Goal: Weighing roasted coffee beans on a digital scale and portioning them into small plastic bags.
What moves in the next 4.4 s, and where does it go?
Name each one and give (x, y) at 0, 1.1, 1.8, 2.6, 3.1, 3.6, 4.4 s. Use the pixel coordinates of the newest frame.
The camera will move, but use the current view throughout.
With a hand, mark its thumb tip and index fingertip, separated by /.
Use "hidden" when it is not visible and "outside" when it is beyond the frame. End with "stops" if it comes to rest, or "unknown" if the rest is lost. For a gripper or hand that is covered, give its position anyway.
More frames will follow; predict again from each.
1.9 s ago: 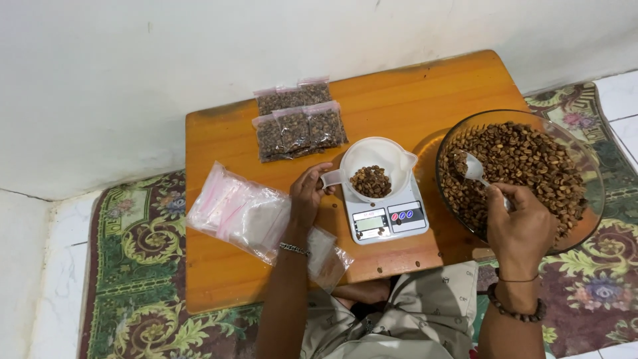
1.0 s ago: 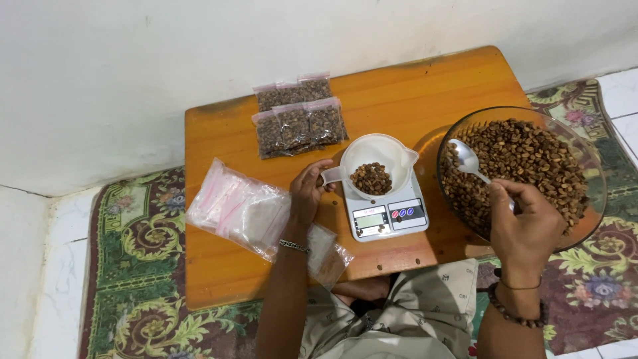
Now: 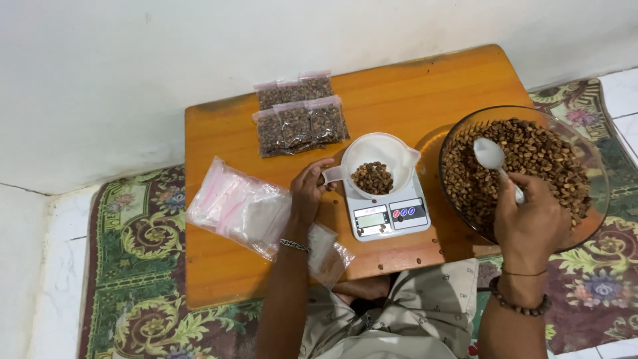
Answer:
metal spoon: (499, 170) (476, 181) (442, 176) (474, 182) (478, 177) (435, 175) (435, 167)
right hand: (508, 179)/(516, 180) (490, 190)/(494, 186) (459, 190)/(461, 183) (482, 190)/(490, 192) (497, 187)/(498, 185) (453, 188)/(455, 180) (449, 185)/(451, 179)

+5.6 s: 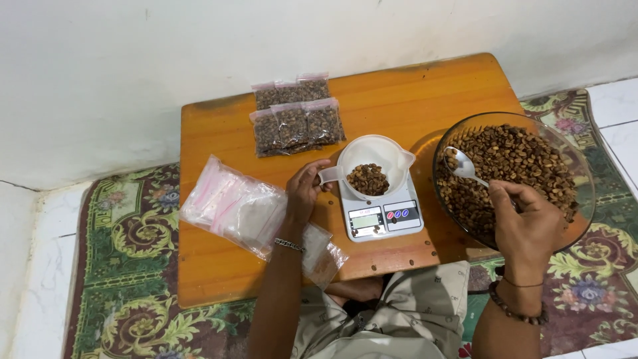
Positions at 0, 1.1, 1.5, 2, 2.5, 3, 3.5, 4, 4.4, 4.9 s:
metal spoon: (476, 177) (449, 165) (484, 176) (473, 180) (464, 173) (410, 183) (421, 175) (485, 183) (479, 187) (479, 185)
left hand: (313, 169)/(329, 162) (313, 168)/(329, 163) (313, 169)/(330, 164) (313, 169)/(329, 163) (315, 169)/(330, 163) (321, 174)/(330, 169) (317, 174)/(323, 182) (319, 178)/(327, 179) stops
right hand: (497, 187)/(501, 182) (460, 179)/(463, 176) (487, 187)/(496, 182) (491, 186)/(495, 184) (487, 184)/(488, 178) (422, 193)/(419, 185) (434, 192)/(433, 180) (490, 193)/(500, 189) (480, 197)/(491, 191) (491, 195)/(497, 192)

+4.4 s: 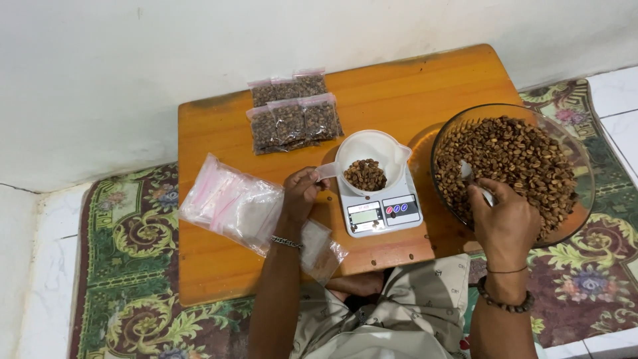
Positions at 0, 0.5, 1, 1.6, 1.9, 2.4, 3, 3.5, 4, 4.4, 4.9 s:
metal spoon: (474, 181) (473, 178) (473, 175) (424, 170) (410, 174) (401, 176) (474, 177) (471, 177) (448, 168) (409, 165) (475, 165)
right hand: (475, 190)/(486, 184) (486, 188)/(492, 185) (486, 186)/(494, 182) (437, 185)/(439, 177) (429, 187)/(428, 182) (412, 193)/(410, 189) (486, 189)/(491, 184) (489, 185)/(491, 182) (467, 181)/(470, 172) (421, 180)/(418, 174) (486, 172)/(493, 170)

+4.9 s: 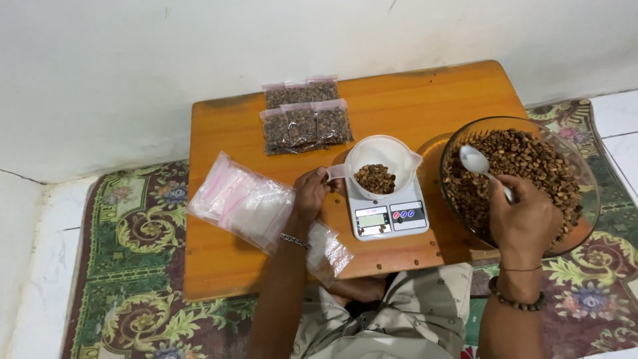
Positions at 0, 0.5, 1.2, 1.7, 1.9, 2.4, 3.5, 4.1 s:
metal spoon: (486, 174) (476, 184) (468, 170) (438, 167) (430, 165) (479, 159) (480, 170) (430, 171)
right hand: (497, 181)/(504, 179) (494, 193)/(498, 189) (488, 180)/(493, 175) (451, 179)/(456, 169) (441, 179)/(439, 174) (491, 171)/(494, 165) (501, 182)/(503, 175) (444, 185)/(442, 178)

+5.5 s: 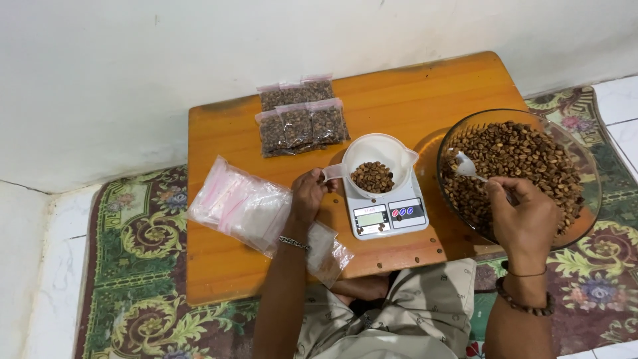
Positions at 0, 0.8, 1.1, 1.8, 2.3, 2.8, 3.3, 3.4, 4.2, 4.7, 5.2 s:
metal spoon: (477, 177) (433, 165) (422, 167) (470, 183) (475, 176) (445, 165) (426, 167) (425, 167) (425, 166) (442, 165) (475, 178)
right hand: (496, 184)/(498, 182) (445, 179)/(449, 170) (436, 182)/(434, 176) (480, 192)/(485, 189) (492, 183)/(497, 181) (465, 177)/(465, 168) (440, 180)/(442, 170) (441, 180)/(438, 171) (438, 176)/(434, 168) (455, 180)/(459, 171) (485, 189)/(488, 186)

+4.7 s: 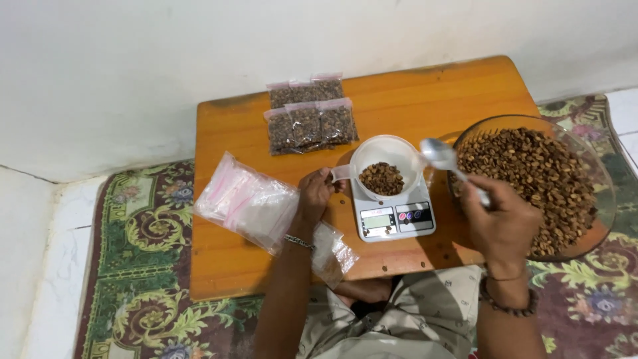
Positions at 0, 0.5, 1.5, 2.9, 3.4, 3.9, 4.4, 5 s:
metal spoon: (456, 171) (488, 185) (465, 165) (483, 184) (485, 178) (480, 175) (445, 172) (487, 187)
left hand: (325, 171)/(337, 176) (326, 171)/(338, 176) (325, 172)/(338, 176) (325, 172)/(336, 177) (325, 172)/(336, 176) (326, 172)/(337, 177) (323, 171)/(335, 175) (314, 171)/(314, 158)
right hand: (469, 186)/(473, 177) (498, 196)/(501, 194) (483, 178)/(485, 169) (495, 194)/(498, 190) (506, 186)/(506, 182) (506, 184)/(507, 176) (459, 187)/(462, 180) (501, 197)/(504, 194)

